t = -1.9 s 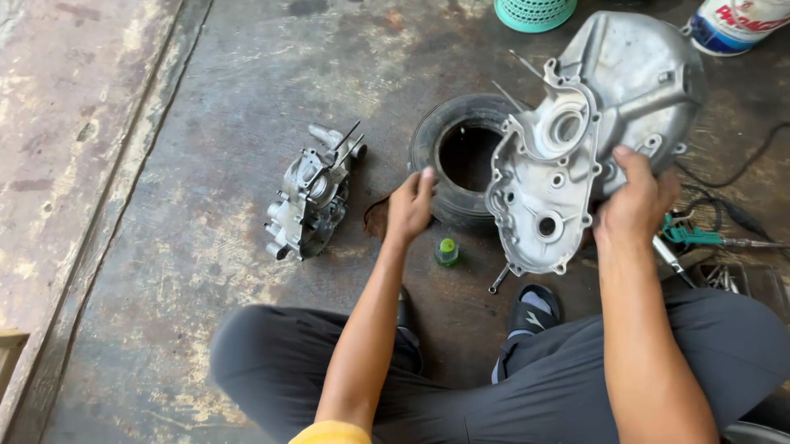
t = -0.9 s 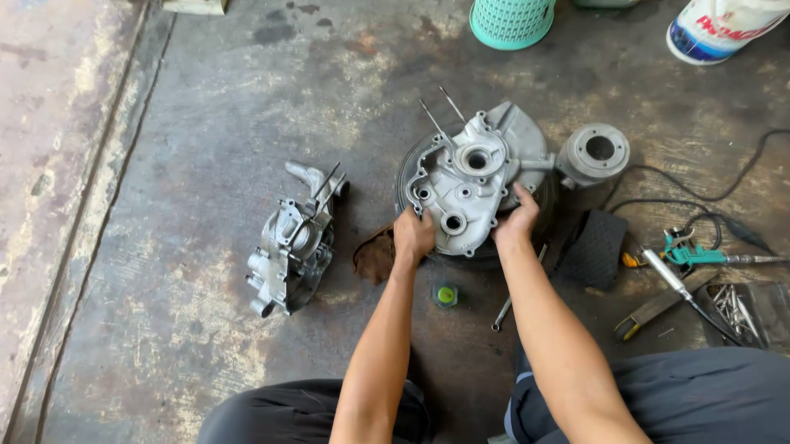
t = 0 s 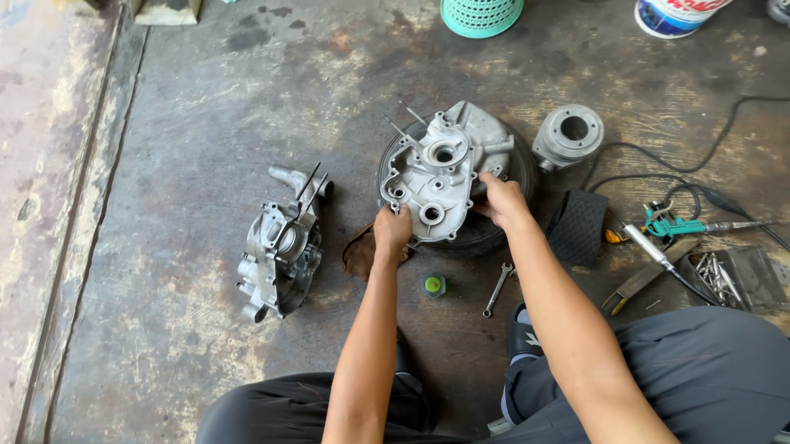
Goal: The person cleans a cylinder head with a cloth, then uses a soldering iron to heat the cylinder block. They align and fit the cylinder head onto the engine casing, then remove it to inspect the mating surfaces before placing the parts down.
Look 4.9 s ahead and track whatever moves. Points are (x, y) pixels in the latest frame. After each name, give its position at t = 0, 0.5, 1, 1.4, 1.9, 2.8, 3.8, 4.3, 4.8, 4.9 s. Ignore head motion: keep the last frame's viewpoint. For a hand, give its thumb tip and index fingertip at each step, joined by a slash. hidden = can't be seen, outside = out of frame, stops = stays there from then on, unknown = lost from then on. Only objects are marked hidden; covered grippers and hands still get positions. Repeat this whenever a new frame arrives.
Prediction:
large silver crankcase half with round flywheel housing and two long studs: (446, 169) (449, 171) (448, 186) (500, 251) stops
round finned metal cylinder block: (569, 136) (581, 130) (586, 143) (601, 145) outside hidden outside outside outside outside
left hand: (405, 206)/(397, 211) (430, 181)/(397, 163) (524, 178)/(518, 156) (543, 147)/(522, 144) (763, 310)/(694, 244) outside outside outside outside outside
right hand: (480, 170)/(493, 183) (555, 148)/(597, 147) (547, 150)/(611, 127) (550, 158)/(624, 129) (647, 311)/outside outside outside outside outside outside

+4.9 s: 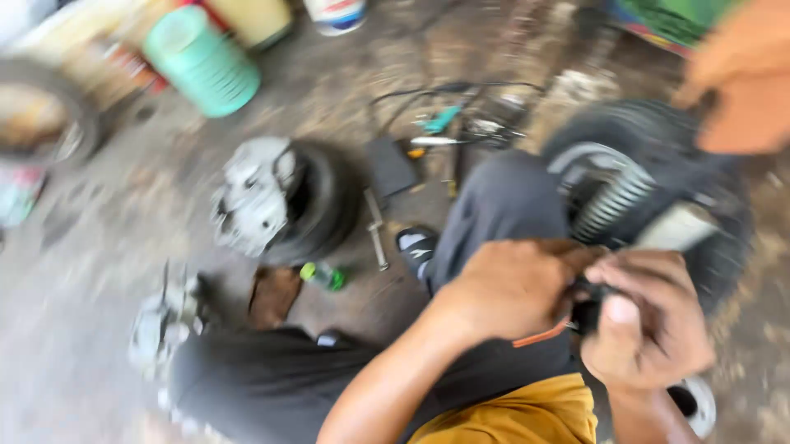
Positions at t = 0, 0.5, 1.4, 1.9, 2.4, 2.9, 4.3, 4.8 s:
large silver crankcase half with round flywheel housing and two long studs: (255, 195) (255, 195) (217, 215) (231, 262) (241, 260) (223, 267) (203, 282) (197, 281)
left hand: (572, 298)/(590, 258) (188, 231)/(189, 233) (188, 262)/(194, 285) (184, 306)/(198, 306) (204, 313)/(215, 313) (207, 321)/(204, 314) (208, 338)/(191, 328) (221, 336)/(192, 327)
right hand: (612, 296)/(606, 278) (280, 172)/(282, 182) (253, 235)/(248, 203) (272, 256)/(255, 235) (270, 227)/(255, 198) (266, 228)/(243, 210) (262, 250)/(232, 220) (246, 250)/(234, 213)

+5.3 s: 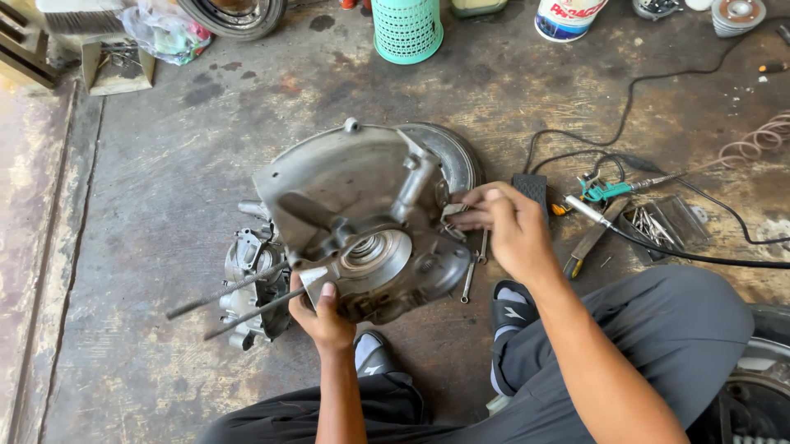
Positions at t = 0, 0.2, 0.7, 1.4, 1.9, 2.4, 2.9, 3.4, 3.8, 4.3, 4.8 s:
large silver crankcase half with round flywheel housing and two long studs: (367, 228) (369, 229) (378, 239) (380, 243) (382, 244) (399, 259) (394, 254) (415, 235) (422, 209) (416, 209) (408, 197)
left hand: (338, 283)/(325, 261) (331, 280)/(319, 256) (326, 271)/(329, 265) (331, 270)/(336, 264) (332, 278)/(349, 250) (353, 258)/(365, 250) (357, 233)/(375, 232) (368, 239)/(402, 233) (394, 250)/(413, 230) (406, 251)/(421, 244) (381, 269)/(388, 227)
right hand: (491, 190)/(461, 198) (469, 213)/(468, 197) (460, 226)/(445, 213) (465, 274)/(446, 241) (459, 278)/(457, 233) (443, 274)/(430, 203) (423, 264)/(419, 246) (425, 235)/(427, 222) (429, 213)/(431, 201) (407, 188)/(412, 177) (346, 195)/(350, 189)

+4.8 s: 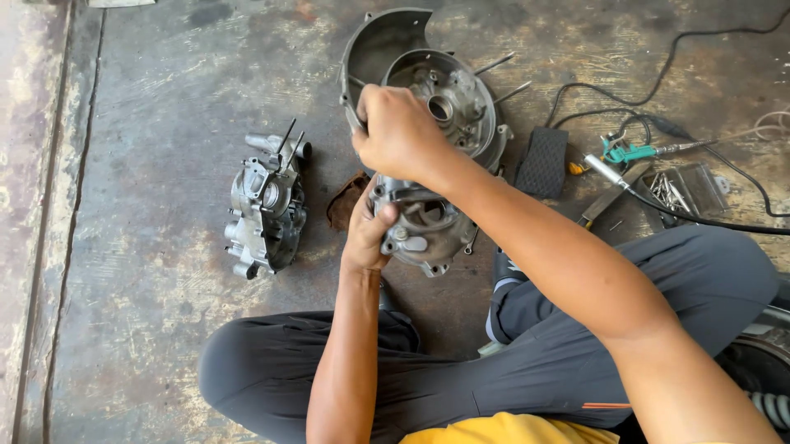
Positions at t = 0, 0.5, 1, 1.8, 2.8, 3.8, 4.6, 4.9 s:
large silver crankcase half with round flywheel housing and two long studs: (430, 136) (425, 147) (439, 137) (434, 142) (455, 142) (453, 148) (414, 165) (408, 167)
left hand: (395, 209)/(405, 168) (367, 209)/(380, 188) (371, 230)/(389, 199) (391, 200)/(400, 195) (429, 223)/(405, 200) (424, 226)/(403, 207) (374, 226)/(374, 222) (373, 229)/(373, 225)
right hand: (364, 129)/(368, 122) (514, 149)/(473, 150) (487, 179)/(496, 161) (474, 207)/(488, 174) (507, 205)/(503, 186) (503, 214)/(494, 195) (464, 231)/(469, 184) (466, 231)/(472, 188)

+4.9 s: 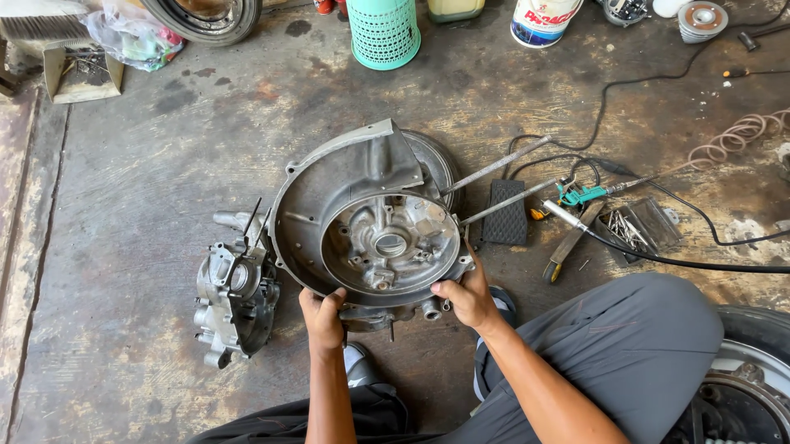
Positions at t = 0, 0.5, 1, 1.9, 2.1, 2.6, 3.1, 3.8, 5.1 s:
large silver crankcase half with round flywheel housing and two long studs: (370, 231) (373, 237) (277, 237) (328, 270) (328, 270) (329, 275) (328, 275) (334, 270) (340, 263)
left hand: (342, 293)/(343, 288) (326, 287)/(331, 259) (210, 267)/(240, 267) (251, 309)/(268, 302) (254, 309)/(263, 300) (254, 312)/(262, 304) (255, 314)/(262, 303) (260, 308)/(266, 298) (264, 273)/(299, 297)
right hand: (431, 288)/(431, 246) (428, 288)/(429, 243) (497, 186)/(487, 182) (438, 205)/(436, 215) (445, 214)/(435, 212) (451, 220)/(440, 217) (452, 227)/(441, 219) (448, 223)/(443, 215) (468, 217)/(456, 213)

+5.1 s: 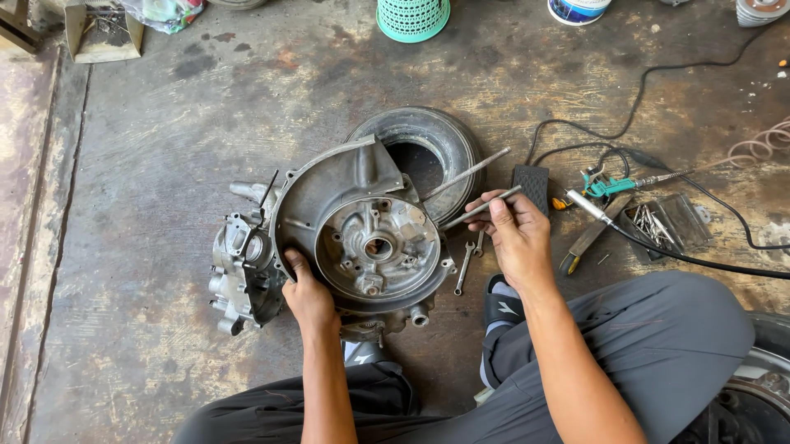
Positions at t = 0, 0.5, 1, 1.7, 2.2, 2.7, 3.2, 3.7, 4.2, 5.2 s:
large silver crankcase half with round flywheel housing and two long studs: (362, 241) (363, 240) (365, 240) (380, 237) (392, 240) (393, 231) (390, 231) (416, 225) (425, 217) (426, 219)
left hand: (286, 247)/(319, 272) (289, 249)/(321, 271) (290, 250)/(321, 271) (304, 247)/(335, 270) (320, 247)/(343, 266) (335, 254)/(350, 255) (328, 262)/(346, 276) (317, 259)/(346, 250) (317, 260)/(363, 231) (345, 264)/(368, 253)
right hand: (497, 201)/(485, 196) (495, 203)/(490, 196) (497, 205)/(493, 198) (509, 200)/(504, 193) (517, 194)/(511, 188) (523, 194)/(515, 186) (519, 193)/(507, 177) (479, 212)/(481, 197) (490, 203)/(491, 195) (494, 205)/(496, 191)

